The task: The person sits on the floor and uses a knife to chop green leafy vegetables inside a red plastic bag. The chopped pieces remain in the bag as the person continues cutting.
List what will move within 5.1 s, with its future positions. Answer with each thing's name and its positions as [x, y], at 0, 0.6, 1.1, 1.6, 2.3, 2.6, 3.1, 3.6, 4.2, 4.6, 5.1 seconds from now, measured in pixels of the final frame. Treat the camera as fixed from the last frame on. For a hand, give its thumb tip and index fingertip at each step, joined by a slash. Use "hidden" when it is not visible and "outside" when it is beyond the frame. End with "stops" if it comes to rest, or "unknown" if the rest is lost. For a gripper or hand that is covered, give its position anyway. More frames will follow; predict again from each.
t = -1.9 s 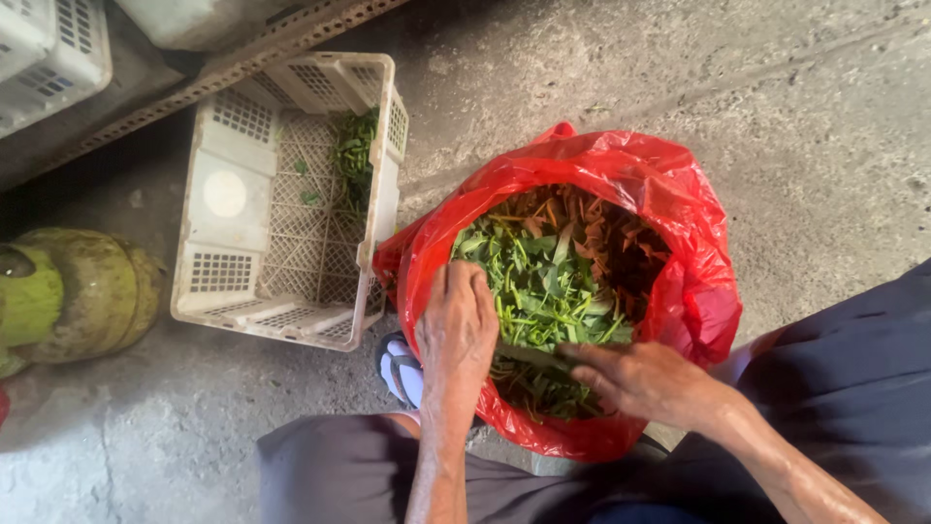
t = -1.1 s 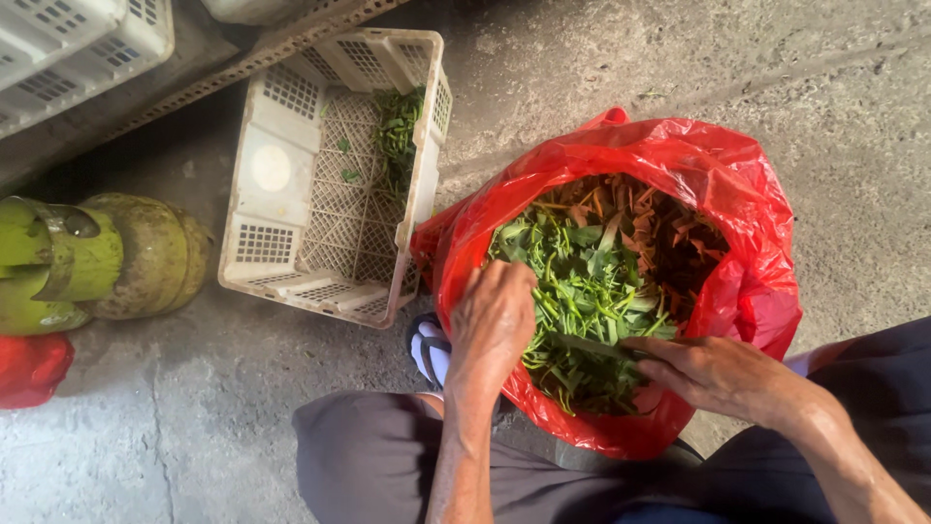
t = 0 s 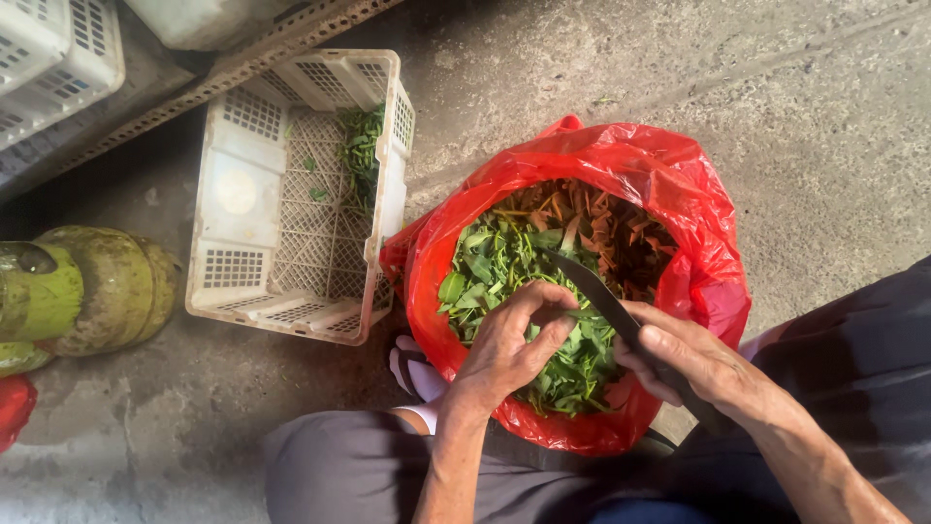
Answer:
dark-bladed kitchen knife: [617, 316] [617, 330] [615, 320] [627, 316] [624, 337] [625, 349] [614, 335] [603, 334] [610, 328] [604, 325] [601, 303]
green vegetable stem: [570, 314] [579, 324] [582, 322] [591, 311] [600, 327] [605, 330] [605, 326] [607, 327] [609, 320] [606, 324] [611, 310]
left hand: [572, 321]/[569, 302] [568, 330]/[568, 316] [584, 332]/[581, 296] [569, 305]/[575, 319] [574, 311]/[591, 311] [578, 314]/[594, 314] [580, 316]/[597, 328] [575, 302]/[585, 326] [575, 290]/[587, 313] [562, 299]/[590, 318] [578, 284]/[601, 301]
right hand: [647, 334]/[602, 314] [640, 342]/[600, 323] [649, 337]/[606, 324] [664, 340]/[621, 314] [655, 359]/[610, 316] [647, 362]/[614, 312] [642, 359]/[623, 312] [632, 358]/[621, 309] [643, 356]/[627, 299] [634, 350]/[620, 298] [624, 330]/[613, 286]

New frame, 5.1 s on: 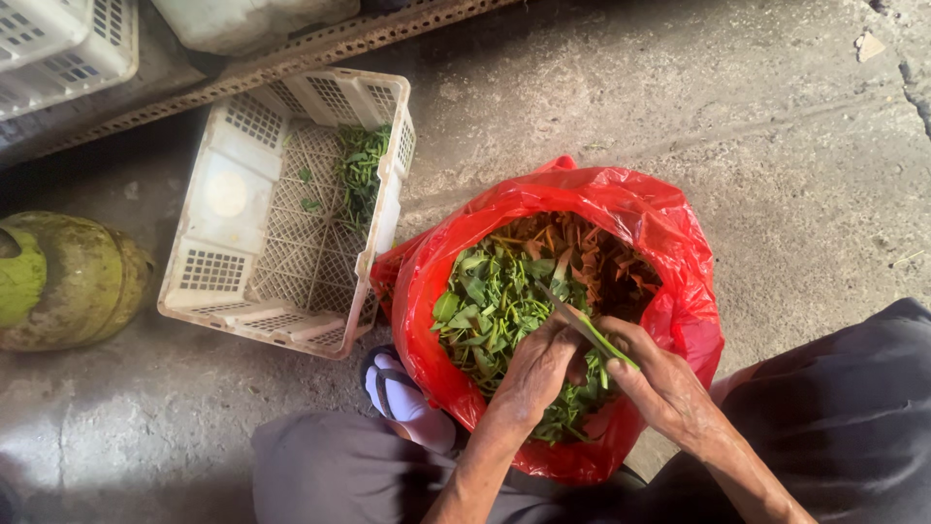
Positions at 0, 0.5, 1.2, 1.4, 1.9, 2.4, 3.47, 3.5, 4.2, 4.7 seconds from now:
dark-bladed kitchen knife: [594, 336] [580, 321] [615, 293] [633, 296] [597, 343] [633, 315] [632, 310] [633, 310] [624, 319] [635, 343]
green vegetable stem: [604, 342] [591, 325] [592, 359] [518, 310] hidden hidden hidden hidden hidden hidden
green vegetable stem: hidden hidden hidden hidden hidden hidden hidden hidden [534, 328] [572, 332]
left hand: [576, 316]/[594, 334] [601, 348]/[591, 334] [596, 378]/[577, 398] [521, 327]/[508, 337] [490, 303]/[485, 304] [538, 363]/[543, 346] [504, 303]/[499, 300] [508, 302]/[502, 298] [537, 319]/[537, 321] [565, 328]/[571, 330]
right hand: [614, 362]/[604, 321] [604, 362]/[603, 310] [630, 329]/[635, 280] [648, 334]/[654, 289] [628, 382]/[612, 331] [655, 350]/[652, 312] [649, 338]/[647, 303] [650, 337]/[648, 303] [639, 347]/[618, 314] [672, 364]/[617, 337]

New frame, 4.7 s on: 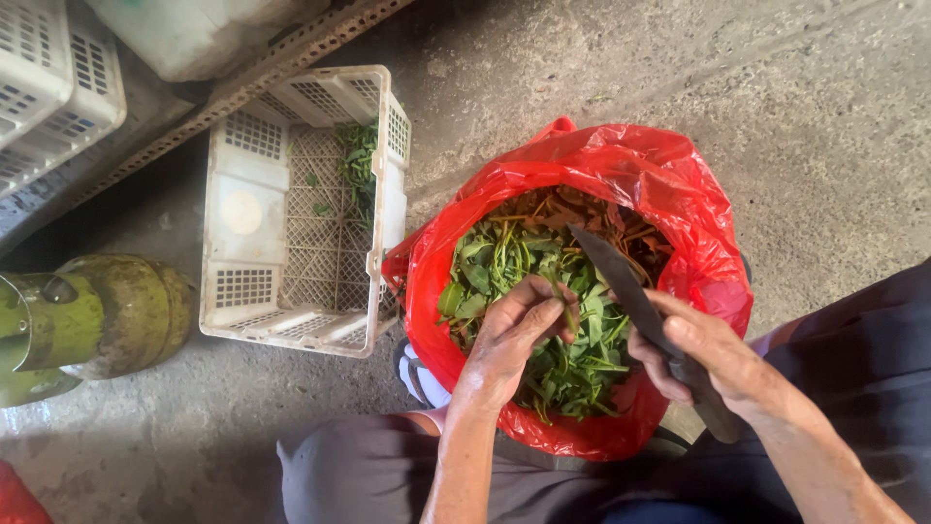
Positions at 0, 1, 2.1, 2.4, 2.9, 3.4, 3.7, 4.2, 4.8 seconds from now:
dark-bladed kitchen knife: [637, 306] [592, 326] [582, 317] [581, 309] [582, 314] [578, 314] [573, 317] [566, 329] [604, 288]
green vegetable stem: [563, 306] [563, 298] [572, 297] [573, 297] [573, 302] [572, 307] [574, 315] [580, 334] hidden
left hand: [554, 303]/[562, 303] [554, 293]/[563, 287] [565, 298]/[568, 295] [568, 294]/[574, 303] [563, 296]/[569, 302] [563, 300]/[572, 300] [561, 307]/[569, 310] [561, 324]/[572, 346] [561, 332]/[562, 353]
right hand: [676, 325]/[620, 300] [613, 355]/[595, 306] [609, 346]/[600, 297] [606, 343]/[601, 292] [607, 345]/[600, 294] [600, 342]/[590, 294] [591, 340]/[585, 300] [597, 353]/[583, 310] [621, 304]/[609, 267]

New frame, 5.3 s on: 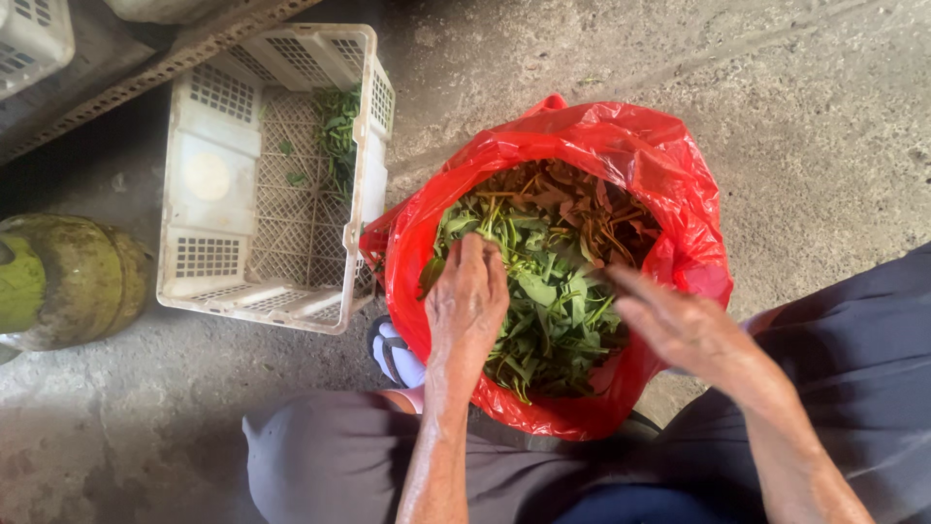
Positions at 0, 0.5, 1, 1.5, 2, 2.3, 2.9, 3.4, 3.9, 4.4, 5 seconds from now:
dark-bladed kitchen knife: [608, 285] [549, 302] [539, 341] [604, 296] [612, 271] [622, 282] [581, 296] [584, 306] [580, 311] [583, 314] [582, 300]
green vegetable stem: hidden hidden hidden hidden [551, 268] [555, 273] [570, 280] [548, 263] [552, 264] stops
left hand: [495, 251]/[486, 253] [452, 243]/[452, 237] [452, 243]/[451, 245] [487, 275]/[489, 270] [538, 287]/[534, 291] [546, 289]/[555, 301] [570, 300]/[572, 294] [542, 276]/[563, 280] [548, 275]/[560, 276] stops
right hand: [616, 310]/[614, 266] [569, 327]/[556, 288] [570, 364]/[547, 326] [627, 327]/[618, 281] [635, 297]/[613, 268] [643, 301]/[612, 263] [603, 317]/[581, 276] [611, 339]/[594, 286] [602, 338]/[592, 287] [608, 341]/[593, 291] [605, 331]/[597, 280]

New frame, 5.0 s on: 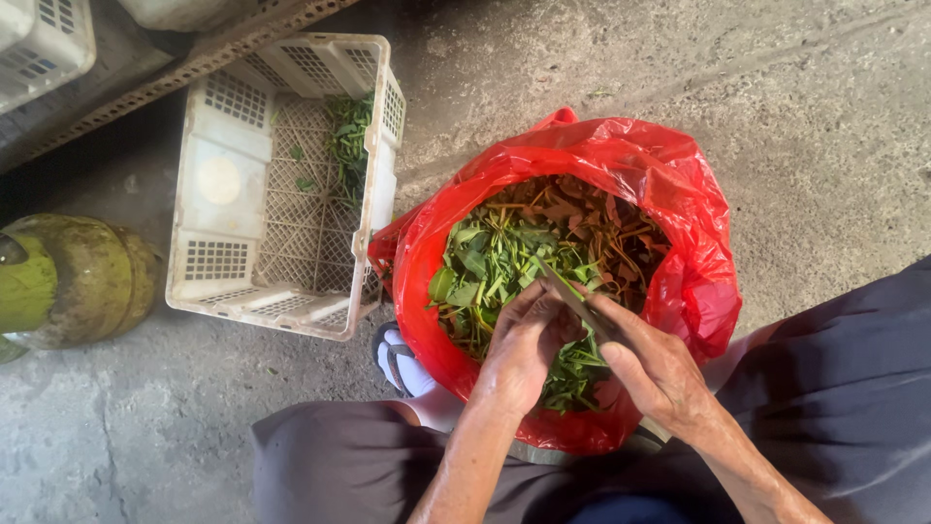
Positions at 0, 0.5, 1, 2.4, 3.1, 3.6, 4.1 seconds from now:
dark-bladed kitchen knife: [588, 316] [590, 313] [592, 311] [586, 308] [572, 300] [567, 304] [563, 309]
green vegetable stem: [563, 284] [560, 277] [564, 287] [594, 309] [580, 291] [573, 301] [572, 313]
left hand: [556, 293]/[573, 294] [564, 292]/[585, 298] [549, 278]/[551, 297] [571, 295]/[588, 314] [580, 334]/[571, 323] [574, 341]/[573, 331] [579, 329]/[568, 352]
right hand: [610, 347]/[603, 295] [609, 343]/[603, 294] [620, 341]/[600, 303] [610, 341]/[609, 286] [592, 334]/[597, 280] [587, 337]/[587, 287] [584, 340]/[576, 291]

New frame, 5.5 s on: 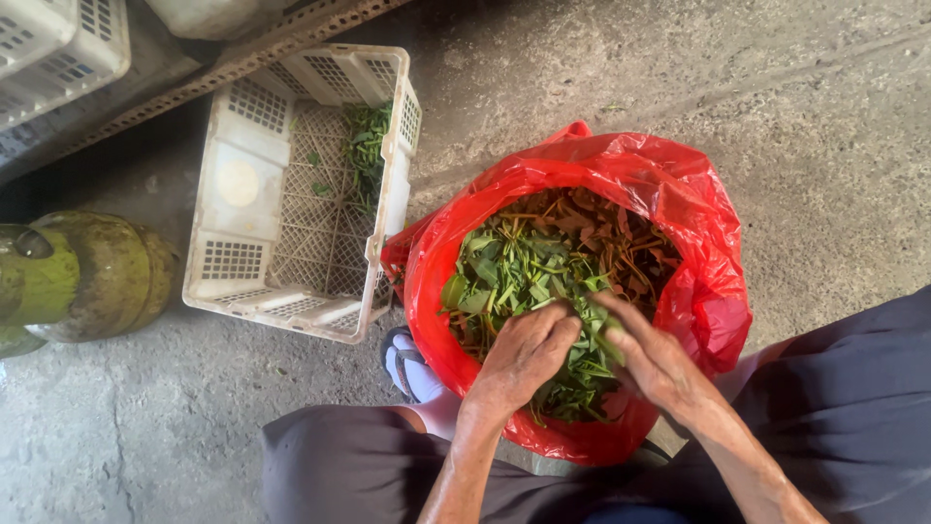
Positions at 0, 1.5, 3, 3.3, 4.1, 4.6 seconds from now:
dark-bladed kitchen knife: [599, 322] [610, 296] [612, 284] [616, 286] [565, 343] [636, 267]
left hand: [572, 320]/[571, 322] [488, 265]/[492, 252] [477, 265]/[493, 251] [480, 264]/[494, 254] [481, 257]/[479, 256] [460, 253]/[467, 246]
right hand: [609, 331]/[593, 294] [628, 323]/[623, 289] [632, 314]/[629, 283] [631, 314]/[630, 279] [595, 365]/[581, 329] [650, 293]/[653, 260]

